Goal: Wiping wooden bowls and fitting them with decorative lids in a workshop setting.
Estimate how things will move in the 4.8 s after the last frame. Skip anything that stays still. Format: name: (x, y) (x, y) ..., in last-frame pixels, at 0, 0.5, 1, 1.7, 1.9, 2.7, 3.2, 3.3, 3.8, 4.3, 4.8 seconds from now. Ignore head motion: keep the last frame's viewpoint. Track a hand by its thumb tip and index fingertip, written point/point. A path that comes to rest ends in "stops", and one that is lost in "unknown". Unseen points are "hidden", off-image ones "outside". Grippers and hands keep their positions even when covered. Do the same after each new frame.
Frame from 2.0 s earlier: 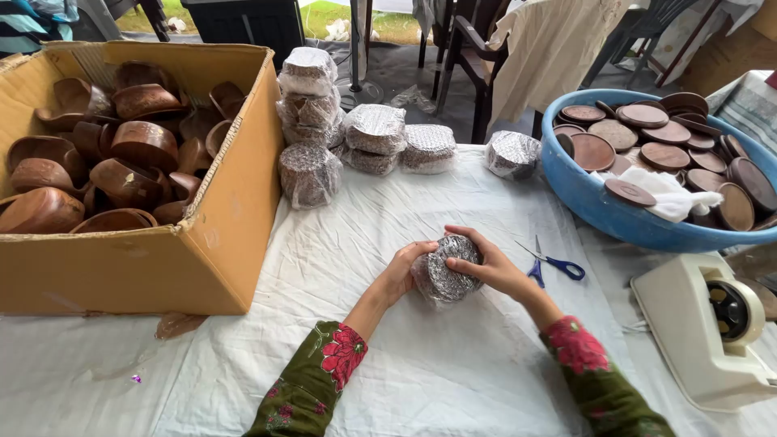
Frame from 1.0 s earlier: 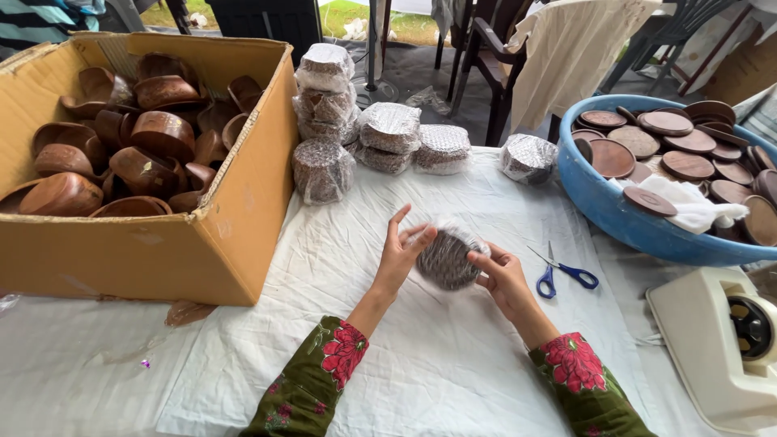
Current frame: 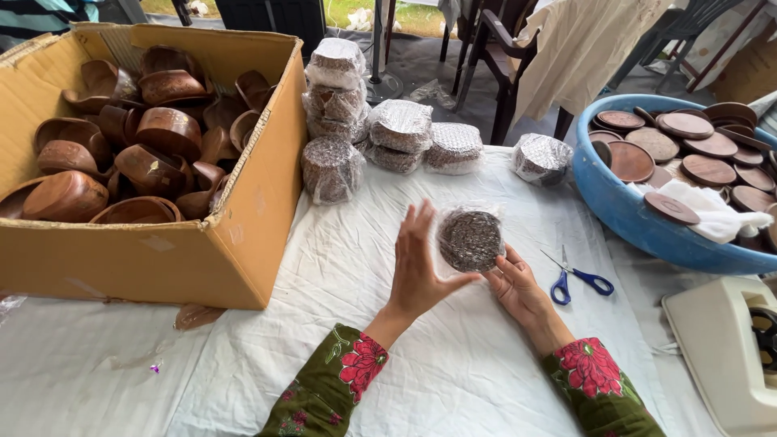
bubble-wrapped wooden bowl: (470, 239) (470, 242) (471, 207) (397, 151) (365, 144) (332, 145) (321, 142) (331, 145) stops
left hand: (480, 276)/(429, 210) (475, 279)/(421, 223) (465, 293)/(445, 250) (469, 289)/(444, 244) (468, 289)/(444, 248) (462, 284)/(462, 262) (464, 287)/(464, 264) (463, 286)/(460, 264) (462, 295)/(442, 273) (475, 294)/(461, 255) (266, 86)/(249, 49)
right hand: (498, 258)/(489, 239) (500, 262)/(496, 237) (502, 213)/(495, 215) (420, 149)/(421, 167) (385, 140)/(390, 160) (346, 139)/(354, 152) (313, 146)/(333, 104) (303, 164)/(313, 119) (381, 131)/(376, 133) (467, 249)/(473, 235) (466, 251)/(470, 238)

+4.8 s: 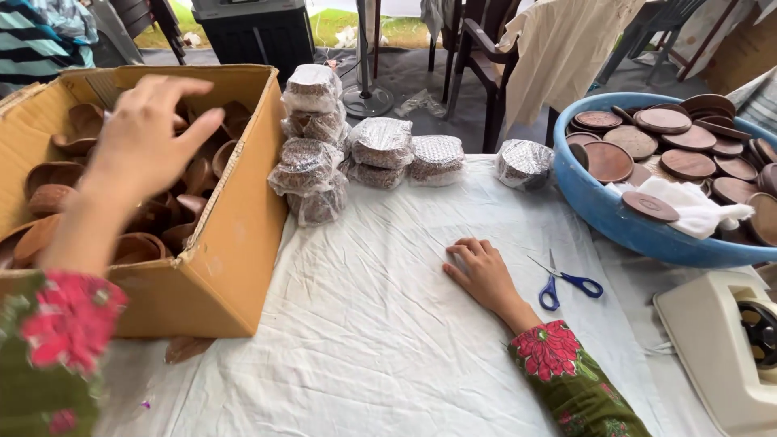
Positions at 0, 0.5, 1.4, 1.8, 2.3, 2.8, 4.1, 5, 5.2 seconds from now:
large octagonal wooden bowl: (12, 250) (12, 250) (12, 250) (39, 261) (44, 267) (66, 258) (429, 258) (455, 308) (454, 306)
small glossy curved wooden bowl: (145, 166) (145, 166) (154, 180) (162, 187) stops
small reddish wooden bowl: (39, 240) (39, 240) (39, 240) (39, 240) (44, 225) (42, 223) (137, 169) stops
left hand: (217, 128)/(199, 92) (185, 246)/(151, 203) (162, 175)/(110, 108) (86, 266)/(59, 247) (112, 269)/(93, 217) (93, 265)/(68, 242) (423, 302)/(444, 267) (432, 281)/(425, 265) (420, 271)/(420, 260)
right hand: (445, 267)/(449, 253) (444, 265)/(448, 251) (444, 270)/(447, 253) (444, 269)/(447, 252) (443, 270)/(446, 254) (443, 268)/(446, 251) (515, 224)/(479, 225) (485, 290)/(483, 272) (491, 278)/(491, 267)

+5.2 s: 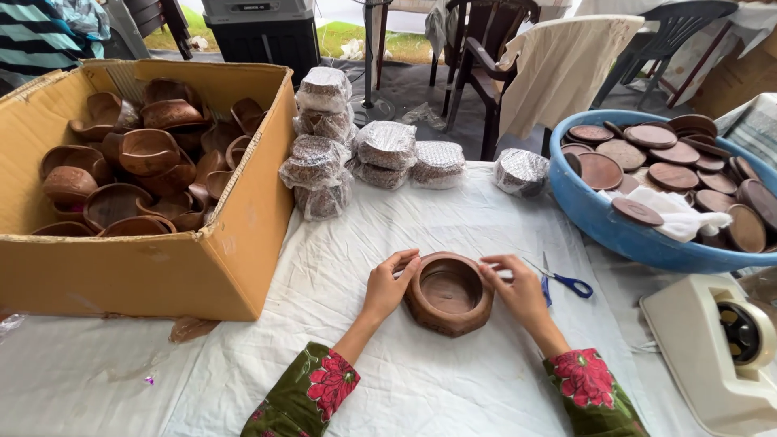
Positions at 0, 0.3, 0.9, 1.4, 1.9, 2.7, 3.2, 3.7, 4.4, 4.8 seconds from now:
large octagonal wooden bowl: (448, 293) (449, 290) (456, 298) (458, 290) (441, 299) (423, 278) (428, 271) (433, 290) (451, 292) (442, 282)
white wiping cloth: (677, 217) (677, 217) (661, 214) (452, 258) (448, 281) (460, 259) (451, 257) (416, 281) (484, 261) (484, 269)
round dark wooden lid: (637, 211) (637, 211) (624, 242) (569, 312) stops
left hand: (417, 260)/(417, 250) (410, 253)/(412, 244) (461, 348)/(443, 321) (455, 283)/(449, 274) (437, 278)/(436, 286) (384, 246)/(408, 266) (393, 250)/(419, 252) (427, 278)/(431, 269) (423, 274)/(422, 299) (408, 276)/(380, 247)
right hand: (483, 269)/(483, 260) (561, 235)/(582, 213) (692, 219)/(696, 216) (495, 269)/(480, 255) (456, 302)/(469, 290) (475, 278)/(476, 255) (450, 286)/(473, 250) (414, 282)/(426, 268) (490, 252)/(474, 251) (491, 249)/(473, 254)

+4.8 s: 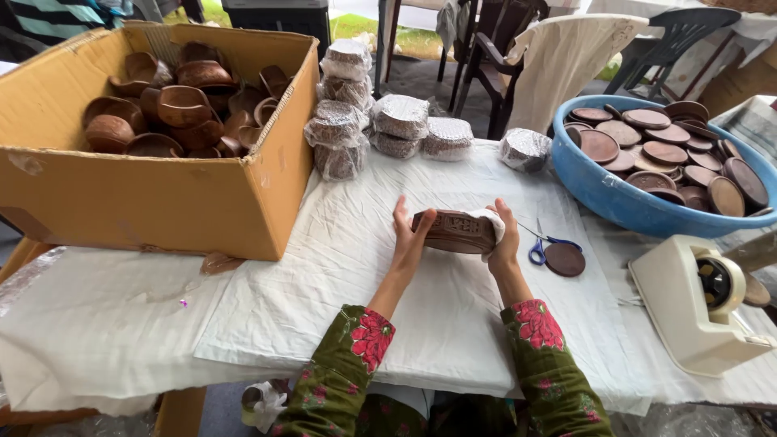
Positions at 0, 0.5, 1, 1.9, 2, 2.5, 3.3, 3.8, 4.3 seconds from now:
large octagonal wooden bowl: (455, 231) (458, 230) (464, 236) (464, 232) (455, 228) (429, 204) (440, 221) (445, 224) (452, 225)
white wiping cloth: (493, 227) (475, 225) (491, 224) (512, 223) (507, 220) (429, 212) (434, 225) (458, 215) (449, 242)
left hand: (428, 214)/(400, 197) (471, 249)/(448, 198) (474, 244)/(443, 216) (446, 216)/(437, 206) (428, 208)/(428, 204) (401, 203)/(402, 192) (409, 202)/(420, 200) (431, 209)/(433, 202) (435, 210)/(435, 201)
right hand: (502, 199)/(485, 206) (497, 201)/(476, 223) (501, 200)/(483, 217) (503, 207)/(481, 204) (496, 208)/(473, 202) (430, 226)/(433, 210) (438, 245)/(434, 231) (457, 236)/(460, 220) (446, 234)/(439, 234)

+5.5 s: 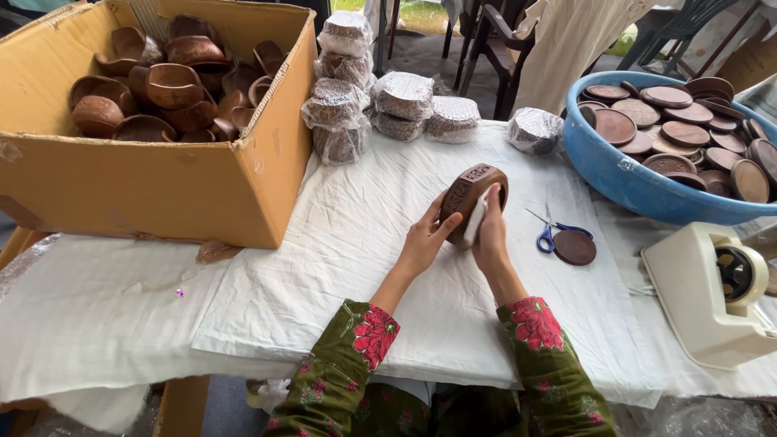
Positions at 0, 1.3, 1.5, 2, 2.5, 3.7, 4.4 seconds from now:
large octagonal wooden bowl: (472, 204) (438, 217) (440, 222) (457, 210) (449, 212) (464, 213) (435, 217)
white wiping cloth: (477, 216) (426, 232) (430, 235) (472, 217) hidden (434, 201) (415, 220)
left hand: (459, 214)/(449, 189) (409, 188)/(430, 193) (406, 194)/(430, 199) (434, 203)/(452, 193) (420, 193)/(435, 193) (426, 199)/(441, 191) (408, 192)/(411, 185)
right hand: (498, 188)/(468, 181) (404, 254)/(433, 243) (409, 265)/(445, 252) (464, 202)/(444, 205) (437, 212)/(436, 225) (439, 213)/(450, 172) (428, 244)/(417, 228)

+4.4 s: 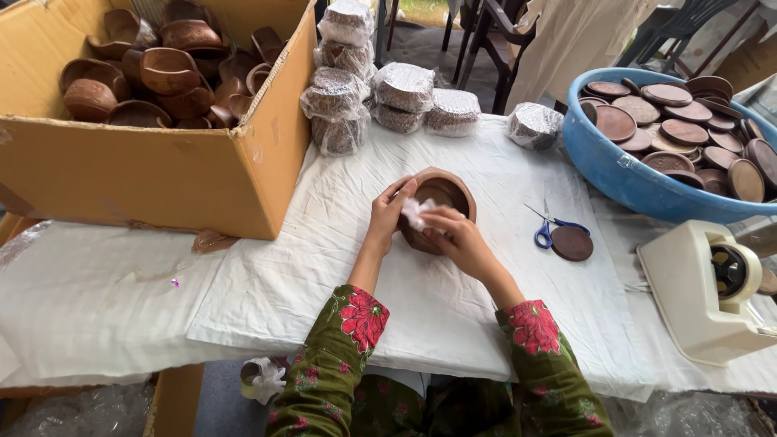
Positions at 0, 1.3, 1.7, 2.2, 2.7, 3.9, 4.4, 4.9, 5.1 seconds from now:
large octagonal wooden bowl: (437, 210) (438, 212) (423, 205) (450, 222) stops
white wiping cloth: (418, 212) (472, 217) (418, 237) (473, 200) (459, 207) (416, 189) (409, 190) (401, 188) (389, 186)
round rimmed wooden lid: (668, 163) (668, 163) (668, 163) (668, 163) (668, 163) (662, 166) (615, 147) (605, 151) (682, 153)
left hand: (410, 184)/(414, 178) (411, 186)/(410, 182) (395, 181)/(389, 183) (408, 181)/(409, 172) (414, 201)/(422, 211) (406, 187)/(404, 193) (406, 188)/(402, 190) (395, 192)/(395, 216) (379, 183)/(376, 175)
right hand: (430, 237)/(419, 221) (477, 215)/(484, 214) (426, 252)/(430, 237) (498, 192)/(495, 180) (468, 203)/(479, 170) (681, 177)/(683, 174) (641, 133)/(637, 127) (628, 144)/(634, 127) (698, 162)/(713, 148)

